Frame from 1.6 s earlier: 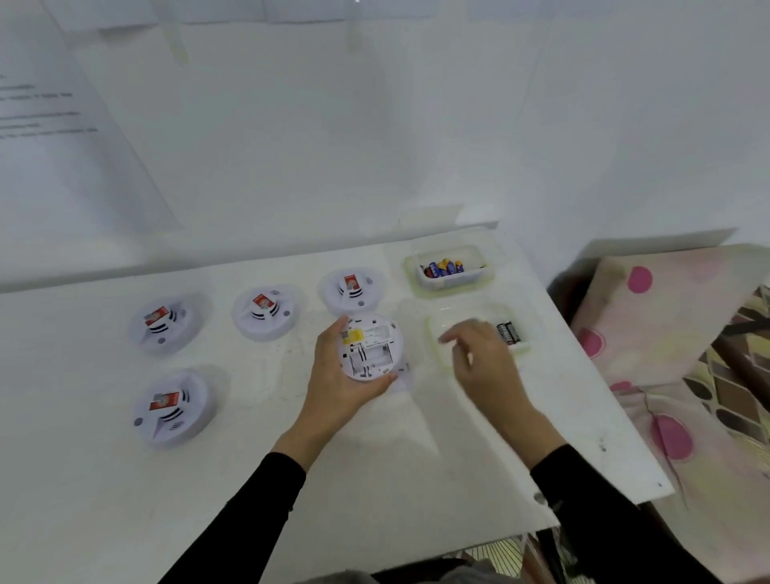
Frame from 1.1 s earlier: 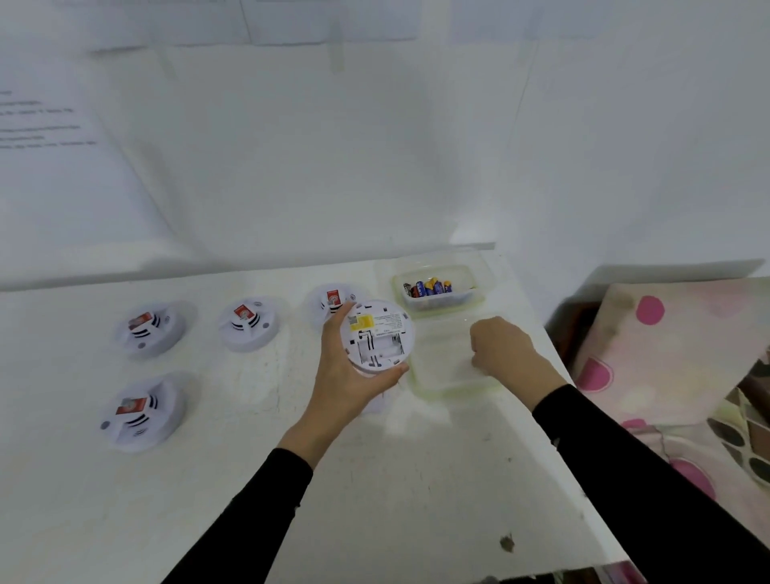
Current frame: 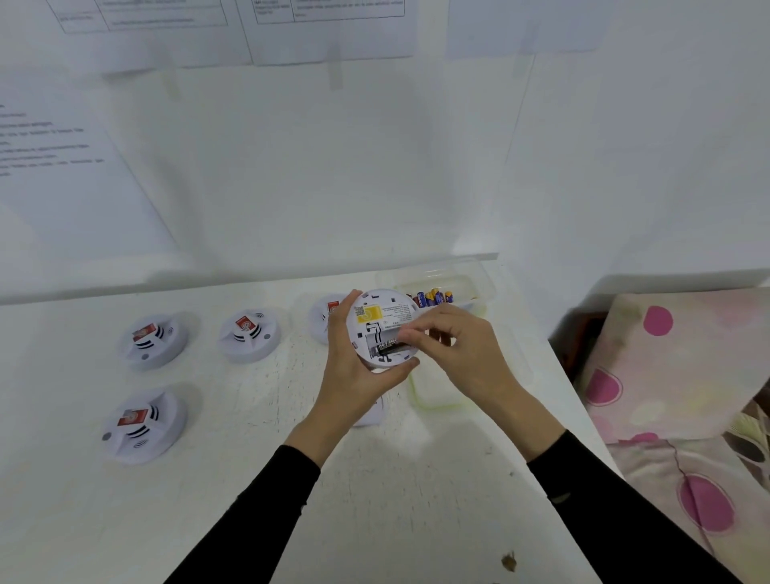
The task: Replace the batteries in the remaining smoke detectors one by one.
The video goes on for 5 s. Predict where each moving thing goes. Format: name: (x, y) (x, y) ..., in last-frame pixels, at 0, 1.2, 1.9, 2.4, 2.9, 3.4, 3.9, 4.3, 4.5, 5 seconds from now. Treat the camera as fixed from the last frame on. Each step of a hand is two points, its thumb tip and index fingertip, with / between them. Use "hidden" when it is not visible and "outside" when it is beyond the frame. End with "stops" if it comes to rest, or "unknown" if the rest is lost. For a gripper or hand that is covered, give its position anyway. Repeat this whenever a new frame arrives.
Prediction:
round white smoke detector: (384, 328) (396, 335) (395, 334) (394, 332) (394, 331) (398, 335) (400, 339) (402, 338) (401, 338) (346, 335)
black AA battery: (392, 348) (394, 354) (398, 353) (396, 351) (394, 352) (397, 354) (403, 357) (406, 353) (407, 356) (351, 354)
black AA battery: (496, 372) (496, 372) (496, 372) (467, 351) (399, 339) (401, 341) (404, 344) (405, 341) (406, 346) (349, 343)
left hand: (414, 367)/(364, 296) (367, 315)/(377, 296) (363, 317)/(378, 300) (363, 317)/(375, 299) (364, 315)/(374, 298) (370, 318)/(380, 302) (375, 321)/(389, 309) (389, 336)/(390, 311) (391, 343)/(388, 311) (326, 327)/(336, 308)
right hand: (401, 335)/(401, 333) (415, 355)/(403, 334) (483, 337)/(494, 348) (466, 328)/(466, 323) (399, 338)/(400, 336) (410, 334)/(398, 313) (409, 337)/(398, 326) (436, 324)/(429, 299) (436, 327)/(421, 312) (404, 338)/(392, 320)

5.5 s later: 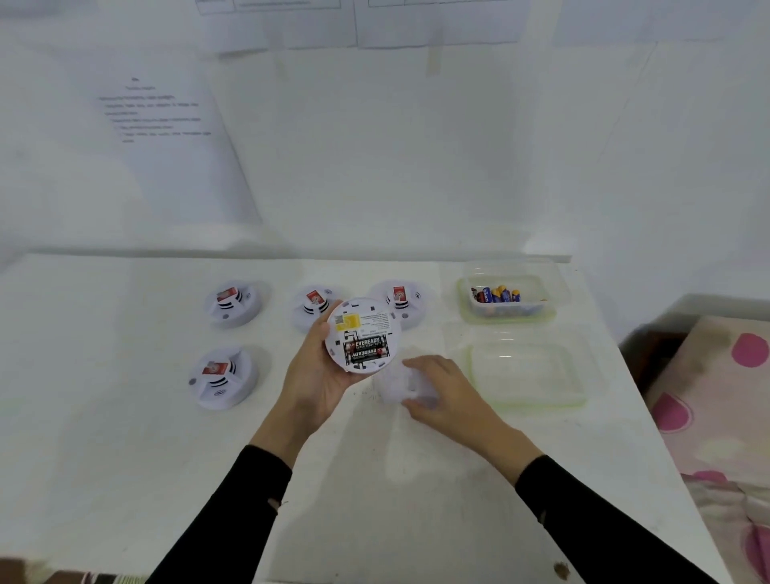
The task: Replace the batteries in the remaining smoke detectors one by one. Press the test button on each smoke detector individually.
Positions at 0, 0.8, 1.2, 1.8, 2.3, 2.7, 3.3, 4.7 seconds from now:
round white smoke detector: (363, 336) (391, 326) (393, 322) (395, 335) (399, 335) (375, 382) (378, 385) (373, 374)
white plastic detector cover plate: (405, 383) (393, 317) (396, 315) (399, 328) hidden hidden hidden hidden
left hand: (329, 324)/(346, 307) (372, 307)/(377, 295) (371, 307)/(372, 289) (386, 305)/(392, 305) (340, 312)/(349, 303) (343, 372)/(345, 355) (345, 390)/(349, 370) (350, 374)/(349, 349)
right hand: (406, 400)/(406, 362) (386, 332)/(402, 307) (425, 316)/(423, 304) (419, 345)/(408, 324) (422, 351)/(414, 330) (393, 406)/(376, 392) (408, 369)/(406, 353) (371, 399)/(395, 344)

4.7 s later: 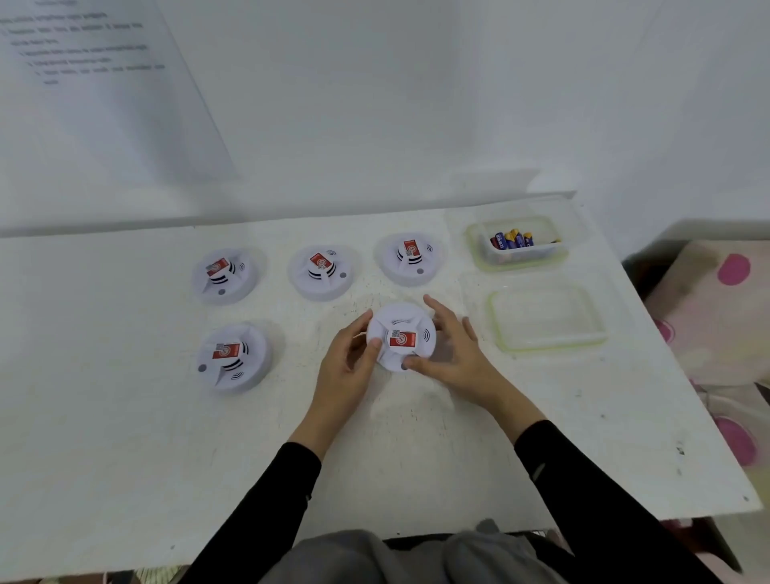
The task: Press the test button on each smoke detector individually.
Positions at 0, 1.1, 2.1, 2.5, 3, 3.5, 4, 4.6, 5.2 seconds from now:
round white smoke detector: (401, 336) (399, 332) (399, 334) (398, 334) (392, 339) (386, 339) (383, 338) (372, 338) (372, 338)
round white smoke detector: (232, 356) (232, 356) (232, 356) (232, 356) (232, 356) (232, 356) (232, 356) (232, 356) (260, 342)
left hand: (376, 339)/(370, 312) (375, 336)/(369, 309) (375, 337)/(369, 311) (375, 337)/(368, 312) (369, 341)/(357, 317) (355, 341)/(349, 321) (354, 341)/(349, 318) (177, 340)/(186, 319) (223, 322)/(240, 324)
right hand: (404, 362)/(420, 302) (402, 352)/(414, 303) (428, 328)/(417, 303) (428, 327)/(417, 302) (423, 334)/(415, 312) (418, 335)/(414, 308) (422, 329)/(413, 307) (250, 361)/(264, 349) (259, 367)/(268, 304)

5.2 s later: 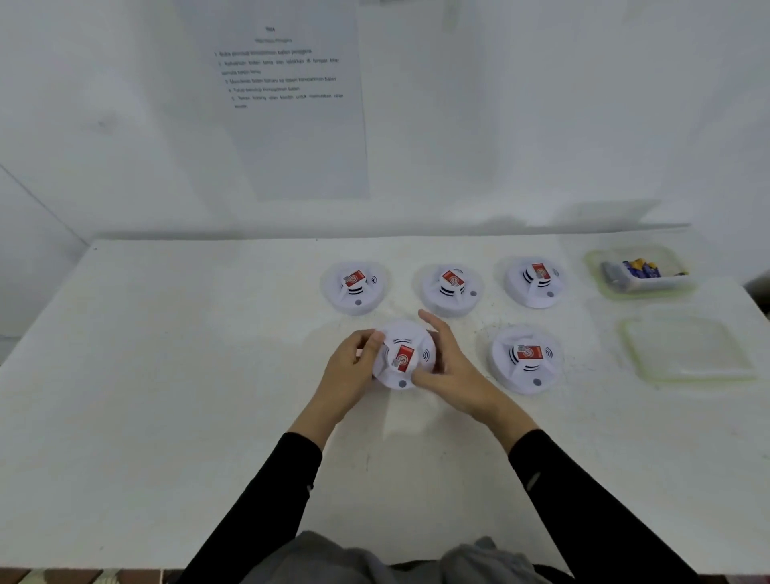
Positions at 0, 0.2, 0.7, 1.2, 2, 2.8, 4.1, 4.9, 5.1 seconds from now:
left hand: (376, 331)/(384, 335) (380, 336)/(390, 333) (381, 349)/(382, 326) stops
right hand: (411, 378)/(416, 317) (412, 379)/(421, 329) (405, 381)/(420, 328) (405, 374)/(417, 328) (425, 345)/(417, 325) (434, 346)/(419, 325) (434, 344)/(419, 325) (430, 344)/(419, 323) (428, 349)/(423, 324)

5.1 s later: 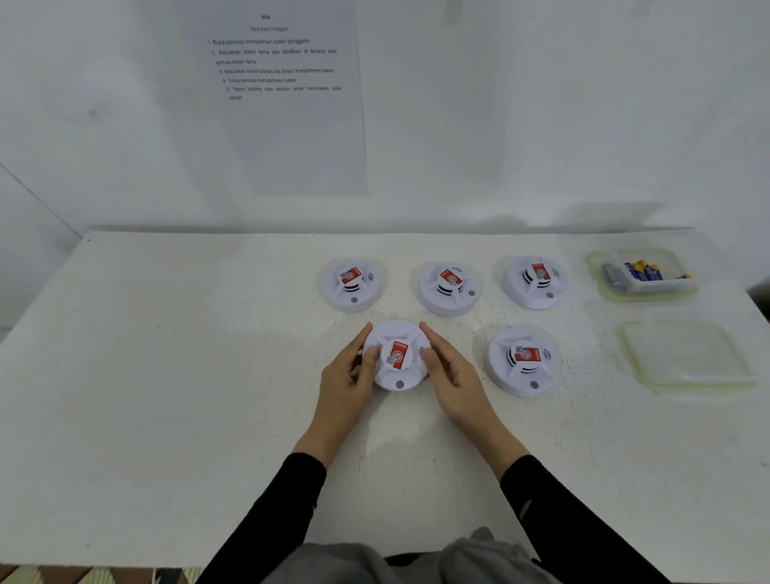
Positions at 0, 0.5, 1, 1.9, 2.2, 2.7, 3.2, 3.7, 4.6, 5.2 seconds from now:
round white smoke detector: (351, 284) (351, 284) (351, 284) (355, 265) stops
left hand: (373, 351)/(372, 325) (371, 352)/(369, 336) (327, 319)/(323, 299) (337, 268)/(331, 253) (335, 268)/(328, 253) stops
right hand: (424, 351)/(420, 325) (421, 351)/(418, 330) (419, 314)/(405, 298) (357, 284)/(379, 255) (357, 282)/(377, 253) (356, 282)/(376, 253) (357, 281)/(375, 253) (378, 265)/(377, 255) stops

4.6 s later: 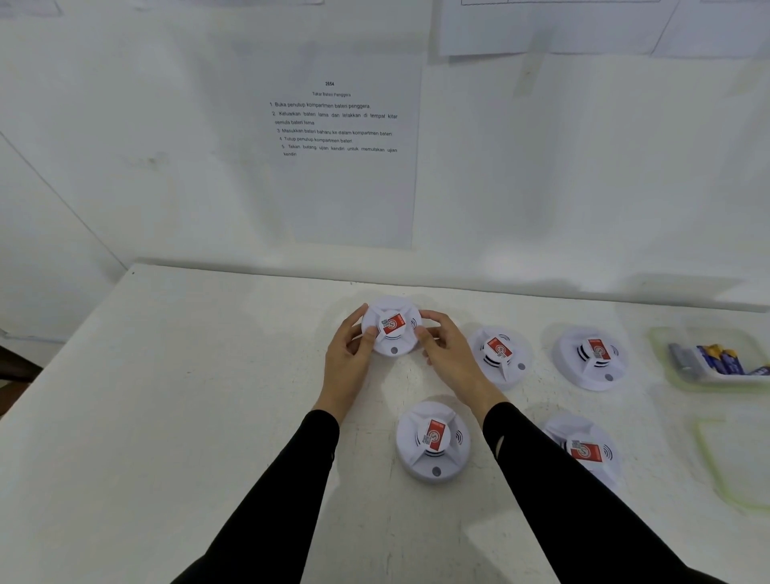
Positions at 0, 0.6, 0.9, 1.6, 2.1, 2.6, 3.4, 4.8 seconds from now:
left hand: (374, 327)/(368, 306) (374, 328)/(367, 306) (373, 327)/(366, 307) (363, 338)/(361, 316) (472, 374)/(457, 369) (482, 353)/(477, 336) (481, 350)/(481, 331) (469, 344)/(469, 328)
right hand: (419, 326)/(416, 314) (418, 327)/(416, 315) (419, 326)/(416, 315) (432, 342)/(426, 330) (534, 348)/(519, 333) (510, 373)/(516, 344) (511, 367)/(521, 335) (525, 350)/(518, 339)

